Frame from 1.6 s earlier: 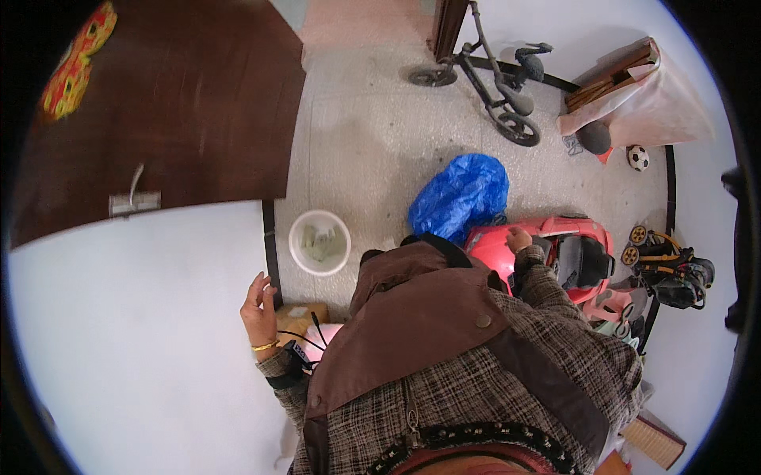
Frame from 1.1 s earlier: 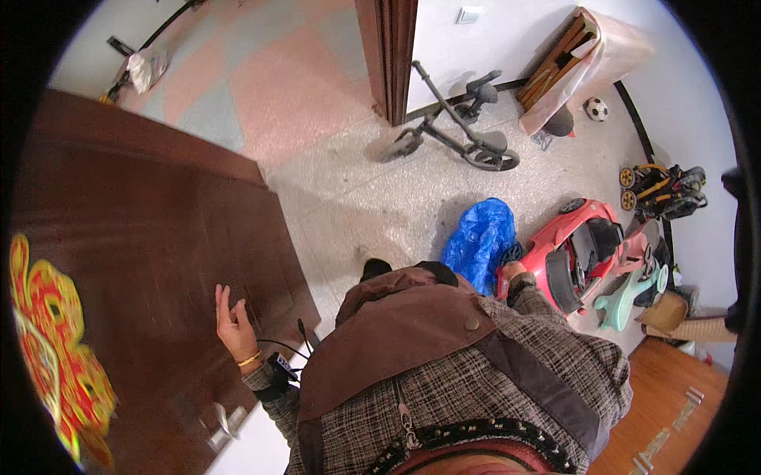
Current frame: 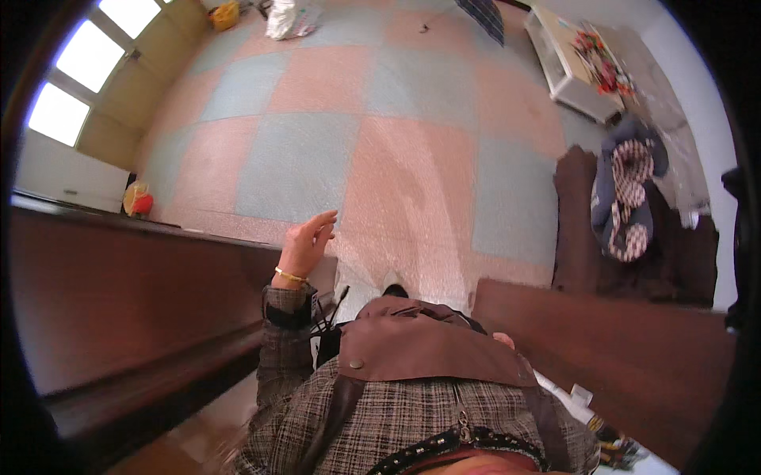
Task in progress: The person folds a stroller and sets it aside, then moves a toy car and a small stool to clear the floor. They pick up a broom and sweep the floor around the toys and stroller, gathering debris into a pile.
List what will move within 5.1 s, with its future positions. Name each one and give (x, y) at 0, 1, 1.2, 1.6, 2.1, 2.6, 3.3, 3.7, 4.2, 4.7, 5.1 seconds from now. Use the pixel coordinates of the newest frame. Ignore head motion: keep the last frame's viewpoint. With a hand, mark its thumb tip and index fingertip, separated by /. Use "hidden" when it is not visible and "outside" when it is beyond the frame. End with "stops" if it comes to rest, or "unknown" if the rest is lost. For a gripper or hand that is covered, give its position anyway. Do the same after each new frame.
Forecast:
broom with blue head and grey handle: hidden hidden (106, 199) (106, 199) (106, 199) (106, 199) (106, 199) (106, 199) (103, 198) (99, 180) (95, 184)
left hand: (332, 231)/(335, 217) (192, 145)/(191, 140) (170, 146)/(170, 142) (146, 148)/(145, 149) (116, 156)/(116, 157) (103, 160)/(103, 161) (83, 186)/(84, 189) (87, 183)/(88, 189) (86, 176)/(86, 183) (92, 174)/(93, 180) (96, 171)/(96, 177)
right hand: (490, 339)/(493, 336) (424, 107)/(423, 106) (398, 101)/(398, 101) (324, 71)/(326, 73) (239, 74)/(240, 76) (231, 80)/(236, 80) (131, 137)/(131, 139) (102, 176)/(100, 178) (85, 197)/(87, 197) (83, 178)/(85, 176) (80, 197)/(82, 194)

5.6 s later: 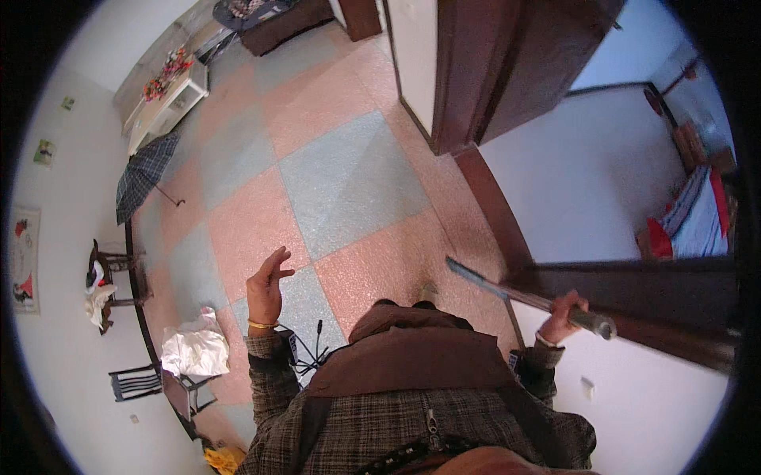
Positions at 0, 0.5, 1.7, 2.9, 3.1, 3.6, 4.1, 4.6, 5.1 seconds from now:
broom with blue head and grey handle: (523, 298) (464, 164) (378, 27) outside outside outside outside outside outside
left hand: (281, 267)/(288, 251) (232, 176)/(236, 166) (257, 19)/(261, 18) outside outside outside outside outside outside
right hand: (570, 296)/(570, 301) (490, 121)/(493, 130) outside outside outside outside outside outside outside

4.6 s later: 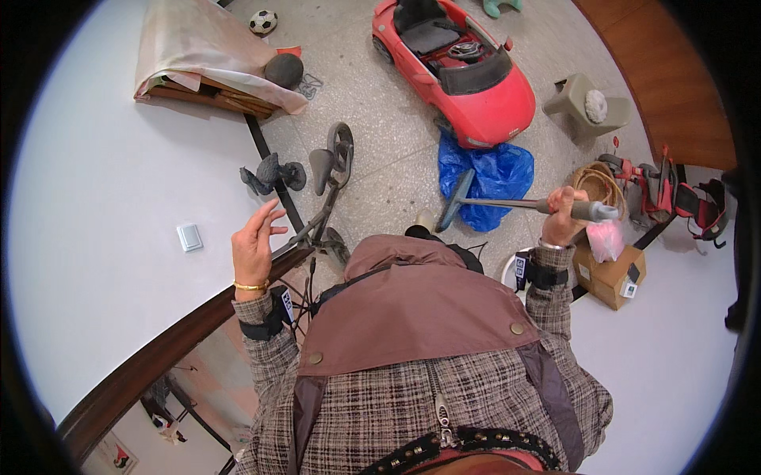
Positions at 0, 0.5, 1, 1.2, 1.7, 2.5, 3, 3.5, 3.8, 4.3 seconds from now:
broom with blue head and grey handle: (517, 204) (492, 127) outside outside outside outside outside outside stops
black and white soccer ball: (263, 23) (263, 23) (263, 23) (263, 23) (263, 23) (263, 23) (263, 23) (263, 23) (260, 15) (252, 4)
left hand: (267, 217)/(273, 201) (268, 157)/(276, 143) (220, 90)/(226, 82) (210, 74)/(216, 68) (213, 12)/(217, 12) outside outside outside outside outside
right hand: (568, 189)/(566, 199) (612, 128)/(601, 144) outside outside outside outside outside outside outside outside

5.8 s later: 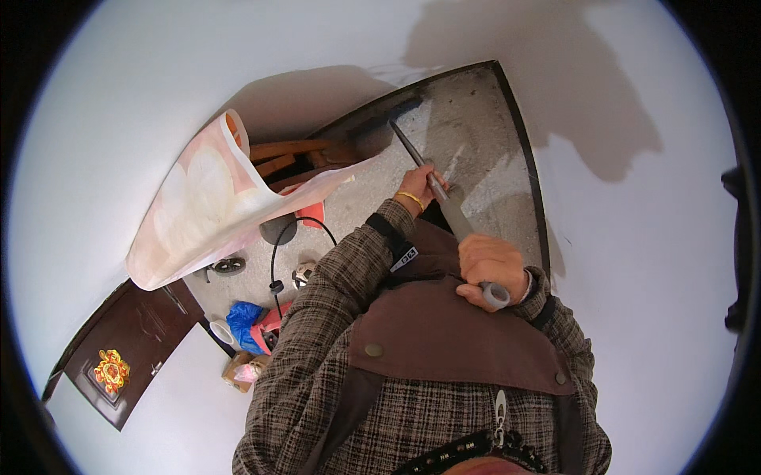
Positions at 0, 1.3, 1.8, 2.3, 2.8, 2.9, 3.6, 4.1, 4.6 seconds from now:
broom with blue head and grey handle: (421, 164) (460, 152) (518, 168) (535, 177) (547, 176) (549, 178) (555, 203) (495, 192) (479, 191)
left hand: (431, 161)/(434, 171) (454, 151)/(460, 163) (513, 175)/(515, 183) (524, 179)/(526, 187) (538, 180)/(539, 186) (540, 183)/(542, 189) (546, 203)/(550, 210) (487, 190)/(492, 198) (472, 192)/(475, 198)
right hand: (455, 290)/(476, 283) (523, 249)/(537, 252) (575, 278)/(580, 283) (579, 281)/(583, 283) (596, 282)/(597, 285) (594, 279)/(596, 282) (605, 301)/(605, 304) (553, 276)/(558, 279) (538, 288)/(545, 291)

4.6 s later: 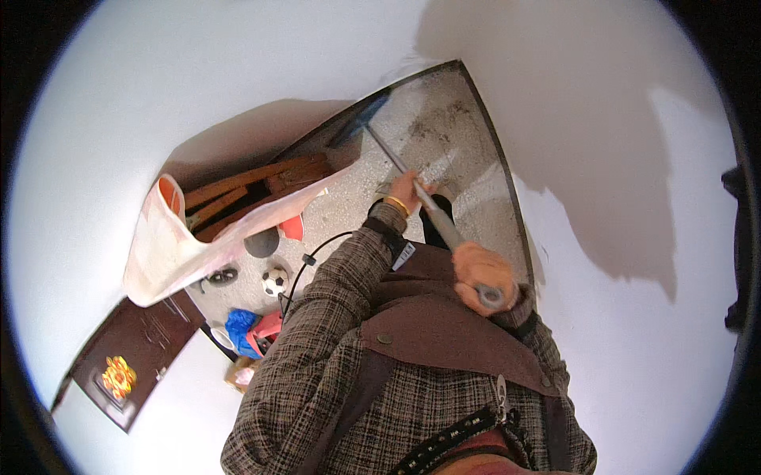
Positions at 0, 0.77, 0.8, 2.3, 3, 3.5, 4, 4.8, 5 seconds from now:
broom with blue head and grey handle: (402, 169) (442, 206) (448, 207) (486, 138) (456, 147) (445, 182) (447, 231) (449, 256) (442, 243)
left hand: (416, 172)/(419, 179) (457, 208)/(457, 217) (461, 209)/(462, 217) (473, 147)/(470, 155) (446, 158)/(440, 165) (431, 182)/(427, 187) (436, 231)/(431, 235) (436, 249)/(431, 252) (435, 221)/(429, 228)
right hand: (462, 284)/(474, 288) (503, 359)/(497, 365) (522, 358)/(512, 364) (537, 252)/(526, 258) (460, 277)/(458, 277) (422, 307)/(421, 306) (392, 353)/(396, 356) (404, 375)/(402, 376) (418, 348)/(415, 353)

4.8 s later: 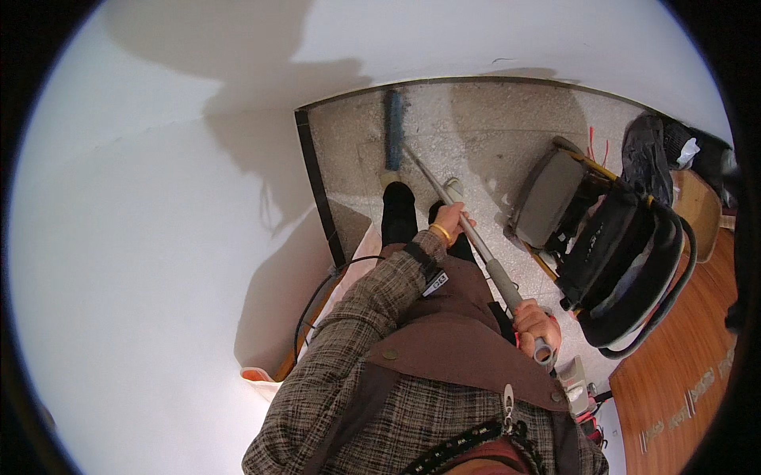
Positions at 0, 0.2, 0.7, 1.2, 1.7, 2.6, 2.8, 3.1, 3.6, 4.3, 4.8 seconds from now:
broom with blue head and grey handle: (448, 201) (426, 205) (469, 204) (422, 246) (508, 251) (527, 260) (527, 253) (456, 253) (426, 274) (471, 260) (492, 232)
left hand: (458, 201)/(461, 207) (426, 191)/(431, 200) (486, 202)/(488, 208) (434, 223)/(441, 228) (518, 234)/(519, 239) (534, 241)/(535, 246) (537, 237)/(539, 244) (453, 230)/(457, 236) (421, 258)/(423, 263) (477, 248)/(481, 251) (503, 216)/(508, 223)
right hand: (522, 339)/(525, 341) (505, 304)/(510, 309) (526, 325)/(528, 329) (485, 323)/(485, 324) (554, 359)/(555, 363) (573, 362)/(576, 361) (597, 359)/(599, 362) (525, 313)/(529, 318) (476, 330)/(485, 330) (535, 328)/(542, 330) (579, 342)/(577, 341)

